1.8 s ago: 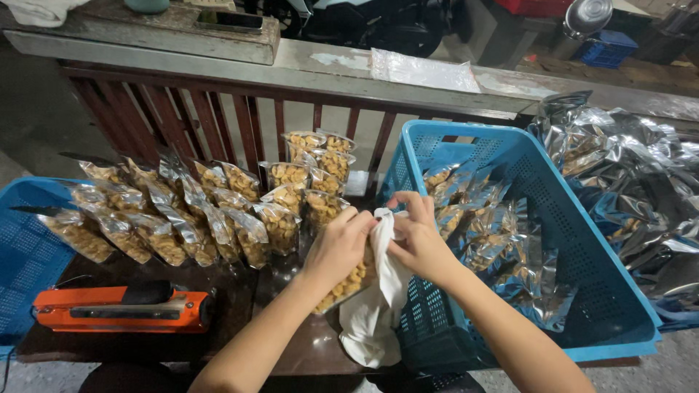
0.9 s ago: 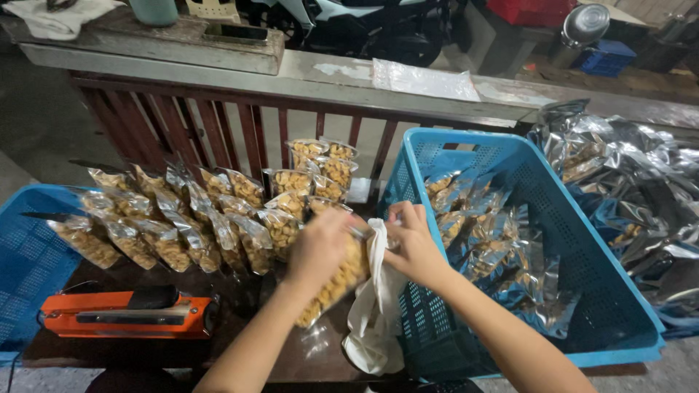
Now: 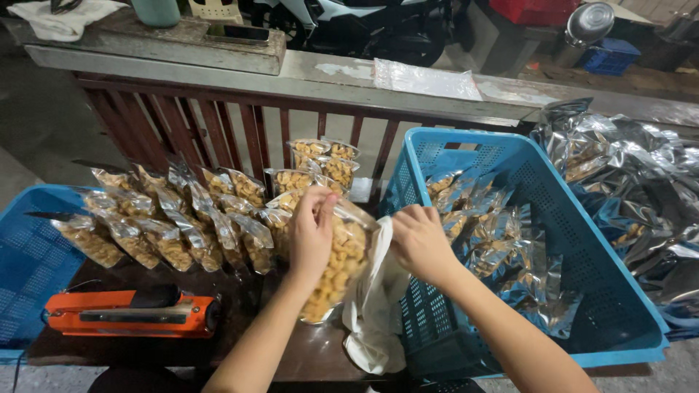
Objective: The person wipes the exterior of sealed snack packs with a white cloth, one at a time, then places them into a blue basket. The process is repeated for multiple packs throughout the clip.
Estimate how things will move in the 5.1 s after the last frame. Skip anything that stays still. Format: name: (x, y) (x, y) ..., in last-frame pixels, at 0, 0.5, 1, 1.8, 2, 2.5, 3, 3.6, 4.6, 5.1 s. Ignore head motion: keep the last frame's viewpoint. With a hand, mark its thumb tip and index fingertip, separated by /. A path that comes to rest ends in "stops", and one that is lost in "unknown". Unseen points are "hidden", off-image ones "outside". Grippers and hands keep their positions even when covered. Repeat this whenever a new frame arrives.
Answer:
white cloth: (377, 300) (384, 284) (392, 282) (390, 284) (386, 288) (391, 291) (380, 287) (366, 275) (370, 295) (369, 290)
clear and silver snack pack: (336, 260) (371, 223) (385, 222) (382, 212) (367, 200) (364, 191) (339, 176) (358, 204) (339, 186) (337, 200)
left hand: (336, 199)/(331, 196) (385, 239)/(356, 206) (376, 262)/(385, 223) (379, 237)/(382, 206) (370, 222)/(370, 198) (381, 201)/(369, 176) (302, 156)/(327, 151) (346, 212)/(370, 193) (341, 196)/(331, 171) (318, 185)/(336, 175)
right hand: (390, 242)/(387, 226) (394, 242)/(391, 215) (411, 202)/(393, 191) (408, 213)/(398, 195) (404, 234)/(397, 203) (384, 236)/(390, 198) (389, 224)/(385, 197) (359, 269)/(360, 233) (366, 246)/(374, 197) (394, 220)/(396, 192)

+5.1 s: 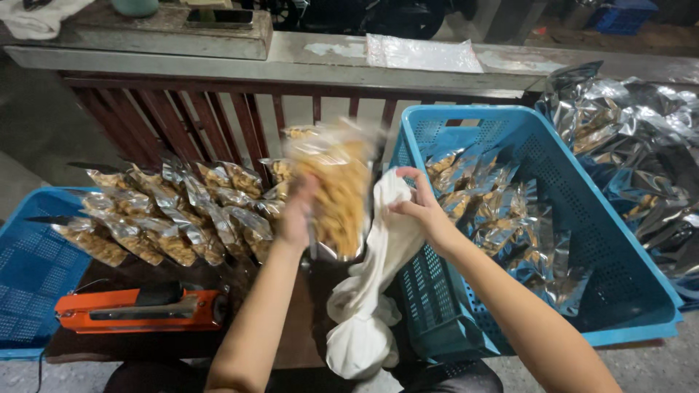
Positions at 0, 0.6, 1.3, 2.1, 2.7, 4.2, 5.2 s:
white cloth: (369, 282) (372, 302) (364, 289) (388, 268) (393, 277) (377, 282) (371, 273)
clear and silver snack pack: (334, 191) (352, 229) (323, 228) (313, 221) stops
clear and silver snack pack: hidden hidden hidden hidden (470, 222) (327, 244) (327, 256)
left hand: (310, 177)/(330, 166) (347, 221)/(353, 201) (348, 218)/(348, 191) (356, 185)/(368, 162) (506, 247)/(500, 249) (326, 169)/(326, 171) (316, 195)/(312, 197)
right hand: (392, 209)/(393, 180) (372, 209)/(365, 202) (359, 223)/(351, 179) (400, 235)/(382, 222) (397, 211)/(377, 213) (381, 223)/(375, 202) (382, 216)/(377, 194)

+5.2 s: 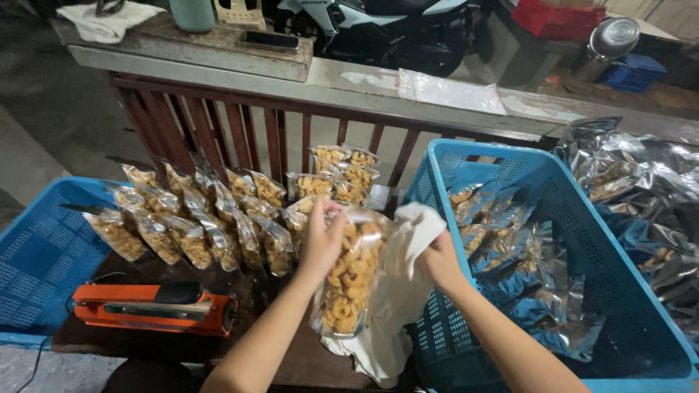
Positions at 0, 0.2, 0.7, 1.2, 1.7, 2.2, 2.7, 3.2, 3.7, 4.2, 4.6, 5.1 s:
white cloth: (393, 295) (389, 292) (399, 293) (381, 306) (383, 306) (380, 316) (384, 314) (380, 304) (381, 300) (382, 304) (380, 308) (386, 299)
clear and silver snack pack: (349, 273) (344, 278) (366, 303) (337, 295) (340, 297) (327, 283) (341, 294) (344, 276) (349, 279) (360, 286) (363, 282) (365, 274)
left hand: (346, 212)/(342, 214) (358, 212)/(354, 208) (364, 241)/(373, 241) (368, 239)/(371, 241) (371, 234)/(373, 239) (353, 227)/(359, 232) (358, 238)/(369, 248) (346, 224)/(357, 223) (362, 252)/(367, 232) (366, 257)/(367, 248) (373, 266)/(367, 250) (351, 246)/(349, 243)
right hand: (409, 239)/(405, 217) (399, 267)/(390, 236) (398, 253)/(389, 235) (389, 265)/(377, 257) (385, 261)/(376, 247) (389, 270)/(381, 260) (389, 268)/(386, 260) (398, 262)/(390, 243) (397, 253)/(391, 237) (394, 266)/(387, 241) (393, 267)/(383, 242) (414, 253)/(404, 227)

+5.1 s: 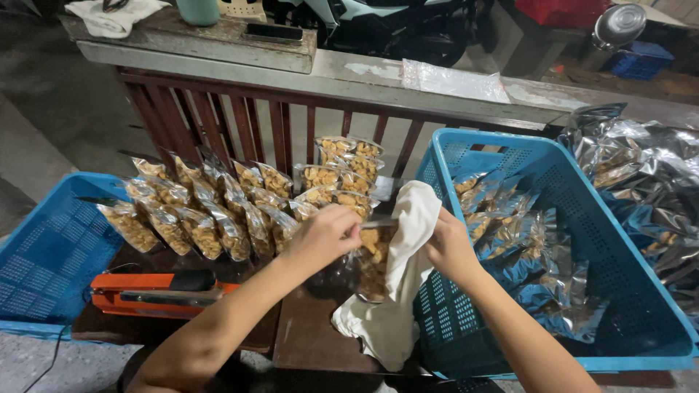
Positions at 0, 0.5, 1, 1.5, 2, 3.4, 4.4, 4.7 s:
white cloth: (393, 284) (397, 281) (393, 288) (390, 288) (403, 279) (404, 261) (397, 278) (388, 275)
clear and silver snack pack: (372, 260) (364, 255) (351, 280) (342, 269) (388, 220) (401, 208) (356, 186) (348, 189)
left hand: (358, 233)/(357, 229) (353, 210)/(355, 204) (379, 229)/(384, 226) (351, 203)/(352, 198) (404, 256)/(375, 209) (386, 222)/(388, 195) (342, 188)/(352, 170) (338, 198)/(355, 186)
right hand: (420, 238)/(410, 214) (428, 235)/(417, 219) (412, 248)/(398, 228) (404, 247)/(393, 233) (432, 231)/(425, 219) (394, 258)/(396, 233) (380, 251)/(384, 224) (376, 257)/(379, 233)

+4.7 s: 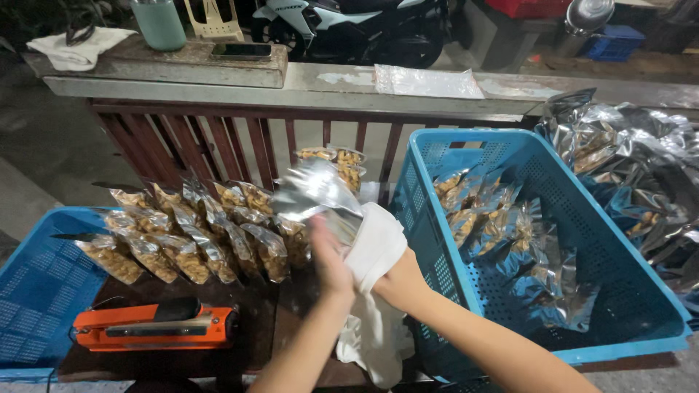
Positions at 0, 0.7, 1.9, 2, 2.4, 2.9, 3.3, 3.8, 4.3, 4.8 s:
white cloth: (371, 289) (368, 285) (373, 299) (374, 293) (373, 296) (373, 300) (379, 297) (372, 312) (372, 302) (473, 254)
clear and silver snack pack: (323, 207) (324, 206) (325, 198) (318, 199) (308, 214) (299, 213) (351, 243) (342, 280) (310, 263) (318, 263)
left hand: (313, 218)/(331, 204) (293, 203)/(319, 189) (293, 202)/(300, 182) (281, 208)/(291, 185) (260, 226)/(281, 196) (255, 208)/(281, 186) (338, 215)/(346, 207) (327, 261)/(318, 262) (316, 253)/(285, 243) (359, 269)/(337, 227)
right hand: (358, 272)/(359, 248) (358, 287)/(356, 245) (368, 254)/(366, 227) (376, 242)/(371, 222) (391, 233)/(368, 234) (382, 251)/(380, 227) (399, 236)/(386, 218) (367, 271)/(377, 262) (358, 255)/(367, 241) (526, 199)/(531, 183)

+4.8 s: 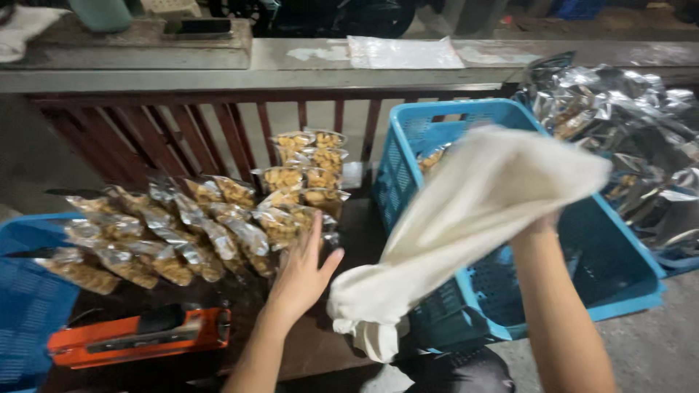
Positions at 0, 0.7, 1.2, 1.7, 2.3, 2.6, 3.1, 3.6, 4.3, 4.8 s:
white cloth: (459, 224) (489, 246) (505, 218) (398, 229) (388, 272) (379, 281) (385, 276) (380, 283) (384, 289) (379, 293)
clear and silver snack pack: hidden (456, 189) (500, 110) (353, 263) (343, 264) (337, 253) (346, 262) (339, 287) (338, 296) (331, 300)
left hand: (345, 250)/(318, 208) (456, 183)/(458, 176) (453, 86)/(455, 81) (361, 200)/(360, 201) (339, 191)/(340, 197) (328, 189)/(338, 191) (347, 199)/(341, 194) (351, 209)/(349, 204) (352, 226)/(361, 216) (340, 233)/(350, 222)
right hand: (513, 166)/(517, 149) (571, 166)/(577, 162) (585, 126)/(558, 110) (434, 184)/(400, 174) (401, 226)/(379, 202) (380, 222)/(367, 206) (391, 208)/(384, 194) (382, 243)/(371, 207) (375, 247)/(358, 232) (370, 250)/(355, 237)

